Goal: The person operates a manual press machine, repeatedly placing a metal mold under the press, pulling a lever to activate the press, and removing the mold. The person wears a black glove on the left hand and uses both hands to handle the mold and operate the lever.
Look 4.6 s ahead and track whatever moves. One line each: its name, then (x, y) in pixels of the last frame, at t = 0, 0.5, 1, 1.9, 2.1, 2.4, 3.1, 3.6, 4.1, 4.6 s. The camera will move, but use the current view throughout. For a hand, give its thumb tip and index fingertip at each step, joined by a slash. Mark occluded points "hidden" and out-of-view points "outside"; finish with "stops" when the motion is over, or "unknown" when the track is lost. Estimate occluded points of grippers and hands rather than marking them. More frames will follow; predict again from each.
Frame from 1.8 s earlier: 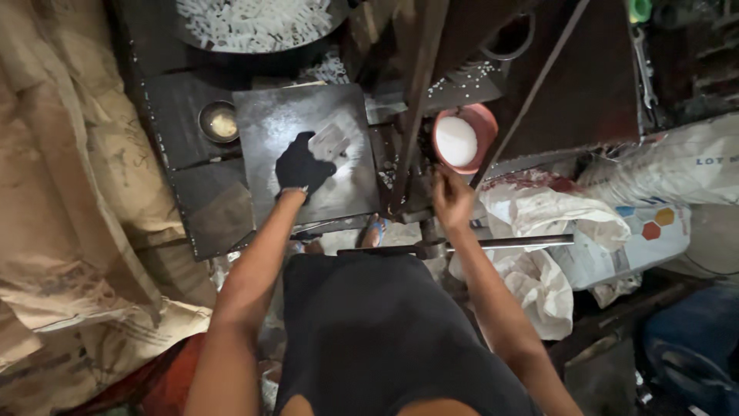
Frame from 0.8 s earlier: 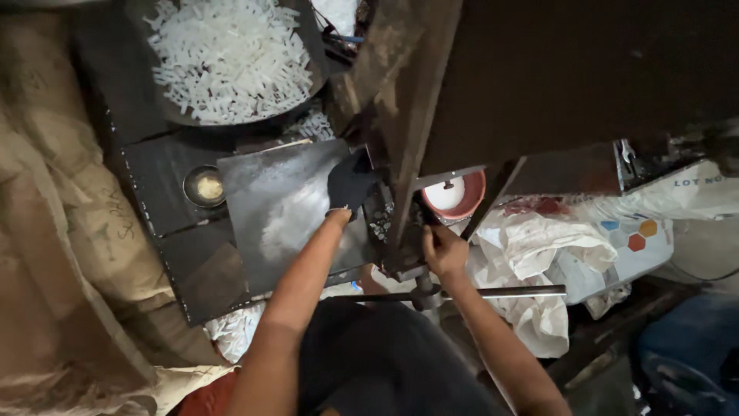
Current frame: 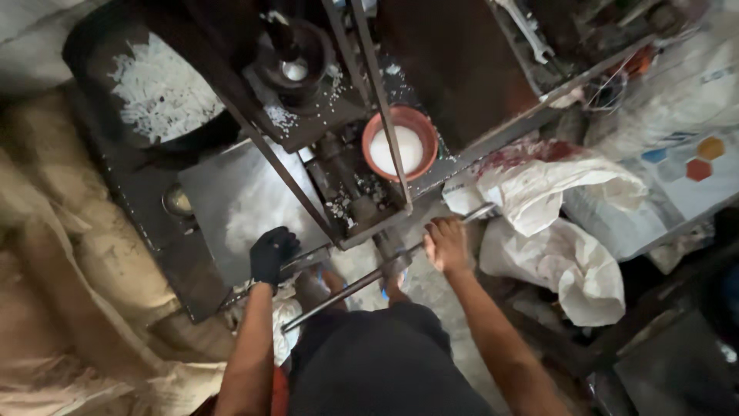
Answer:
left hand: (282, 234)/(286, 229) (330, 294)/(336, 286) (319, 297)/(324, 289) (322, 182)/(328, 184) (324, 187)/(332, 191) stops
right hand: (417, 237)/(423, 227) (466, 224)/(440, 227) (490, 190)/(491, 199) outside outside outside outside outside outside outside

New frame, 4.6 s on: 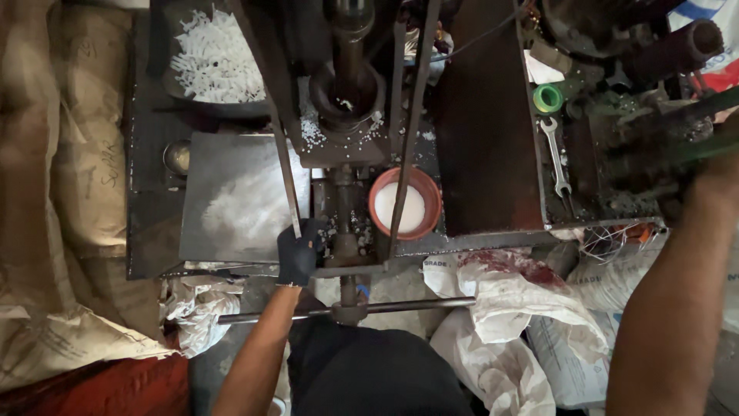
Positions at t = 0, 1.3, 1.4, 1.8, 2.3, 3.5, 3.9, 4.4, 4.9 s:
steel mold block with pins: (318, 173) (318, 173) (318, 173) (318, 173) (318, 173) hidden hidden (292, 155) (235, 195)
green press lever: (700, 150) (699, 102) (699, 102) hidden hidden hidden hidden hidden hidden
left hand: (315, 221)/(322, 227) (266, 320)/(258, 313) (263, 321)/(252, 315) (259, 324)/(253, 321) (274, 310)/(266, 310) (287, 214)/(287, 205) (328, 170)/(318, 154) (285, 173)/(273, 147) (211, 209)/(204, 199)
right hand: (724, 120)/(717, 130) outside/(738, 192) (726, 205)/(728, 194) (484, 288)/(472, 288) (497, 293)/(478, 301) (349, 188)/(347, 199) (373, 167)/(368, 168) (372, 172)/(369, 168) (235, 235)/(249, 206)

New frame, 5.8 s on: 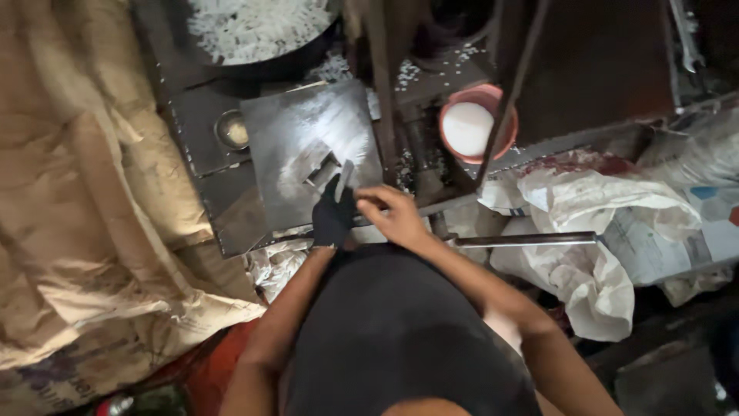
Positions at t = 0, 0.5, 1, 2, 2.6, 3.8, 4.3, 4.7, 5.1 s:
steel mold block with pins: (316, 164) (316, 164) (318, 159) (354, 168) (357, 164) (320, 167) (313, 169) (302, 173) (308, 175)
small white molded plastic piece: hidden hidden hidden hidden hidden (333, 185) (351, 188) hidden hidden
left hand: (349, 196)/(338, 179) (386, 122)/(375, 113) (331, 176)/(313, 137) (363, 195)/(350, 131) (359, 186)/(356, 142) (300, 154)/(296, 146) (288, 198)/(276, 179) (324, 196)/(278, 172) (318, 188)/(297, 181)
right hand: (362, 205)/(366, 188) (441, 170)/(444, 165) (437, 170)/(441, 165) (439, 172)/(442, 168) (438, 170)/(442, 165) (341, 187)/(339, 192) (361, 183)/(356, 188) (322, 154)/(284, 130) (313, 164)/(304, 158)

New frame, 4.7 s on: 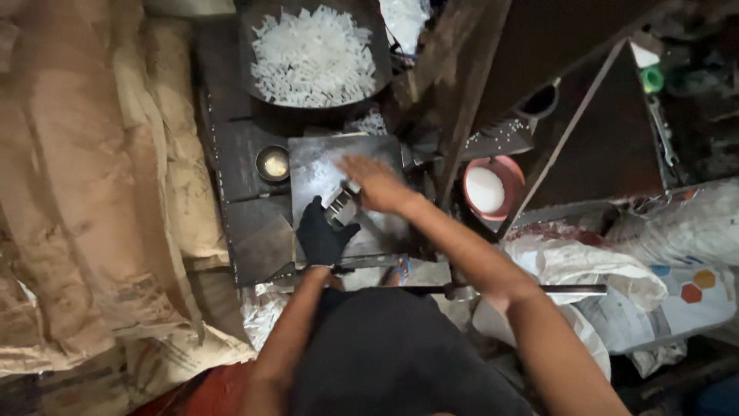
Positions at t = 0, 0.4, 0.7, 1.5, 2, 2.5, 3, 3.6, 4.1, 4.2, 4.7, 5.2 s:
steel mold block with pins: (342, 202) (346, 205) (351, 203) (351, 203) (351, 203) (360, 193) (415, 154) (424, 150) (425, 157) stops
flat steel mold end plate: hidden hidden hidden (405, 186) (371, 215) hidden hidden hidden hidden hidden hidden hidden
steel T-bar clamp handle: (460, 291) (460, 291) (460, 291) (460, 291) (460, 291) (460, 291) (460, 291) (460, 291) (460, 291) (460, 291) (440, 294) (462, 289)
left hand: (357, 227)/(318, 197) (349, 219)/(331, 209) (364, 235)/(356, 231) (406, 195)/(397, 183) (337, 228)/(328, 210) (367, 215)/(345, 189) (415, 176)/(401, 143) (436, 164)/(426, 142) (414, 172)/(415, 166) (389, 188)/(393, 184) (379, 245)/(382, 241) (389, 311)/(382, 306)
right hand: (365, 188)/(337, 161) (355, 196)/(347, 189) (409, 233)/(410, 228) (454, 231)/(455, 230) (364, 215)/(381, 195) (404, 227)/(401, 218) (471, 214)/(474, 213) (473, 217)/(476, 225) (485, 227)/(489, 228) (498, 259)/(503, 255) (451, 278)/(449, 273) (603, 266)/(582, 261)

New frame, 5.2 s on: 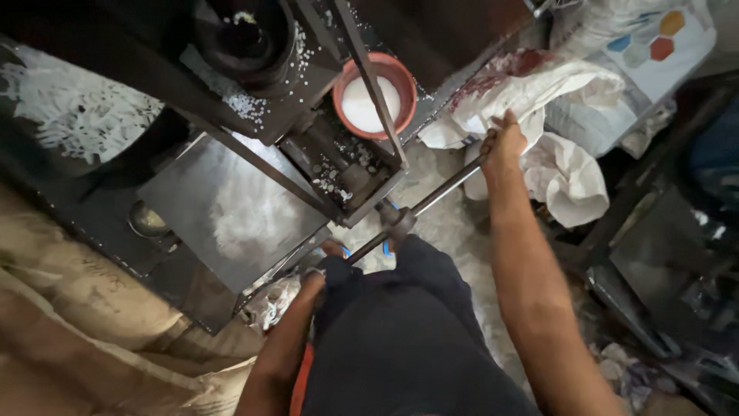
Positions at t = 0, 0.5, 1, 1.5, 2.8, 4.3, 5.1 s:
left hand: (355, 278)/(350, 275) (343, 261)/(343, 253) (324, 178)/(322, 172) (307, 181)/(318, 180) (315, 185)/(325, 188) (350, 253)/(339, 251) (334, 285)/(327, 285)
right hand: (517, 115)/(495, 123) (507, 107)/(487, 128) (587, 11)/(588, 0) outside outside outside (477, 117)/(477, 130)

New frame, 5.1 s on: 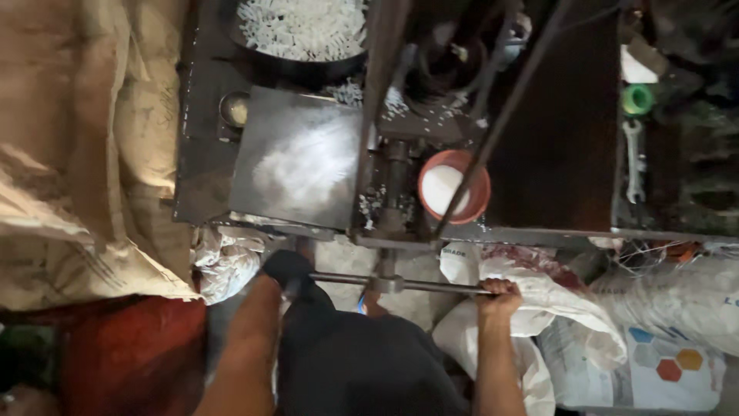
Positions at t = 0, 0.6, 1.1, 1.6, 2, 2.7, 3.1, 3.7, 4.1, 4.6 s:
steel mold block with pins: (372, 138) (372, 138) (372, 138) hidden hidden (324, 154) (309, 152) (303, 153) stops
flat steel mold end plate: hidden hidden hidden hidden hidden hidden hidden hidden (312, 165) (317, 183)
steel T-bar clamp handle: (386, 284) (389, 275) (400, 291) (399, 284) stops
left hand: (304, 281)/(299, 276) (327, 275)/(329, 271) (296, 196)/(302, 197) (366, 162)/(362, 146) (380, 155)/(375, 135) (323, 171)/(307, 139) (308, 173)/(293, 142) (304, 170)/(286, 152) (267, 184)/(273, 181) (311, 211)/(309, 179)
right hand: (519, 278)/(511, 285) (415, 313)/(412, 326) (287, 256)/(299, 260) (436, 158)/(435, 159) (437, 151)/(430, 153) (427, 146)/(426, 139) (420, 157)/(427, 152) (406, 187)/(404, 191) (292, 172)/(334, 140) (303, 195)/(334, 165)

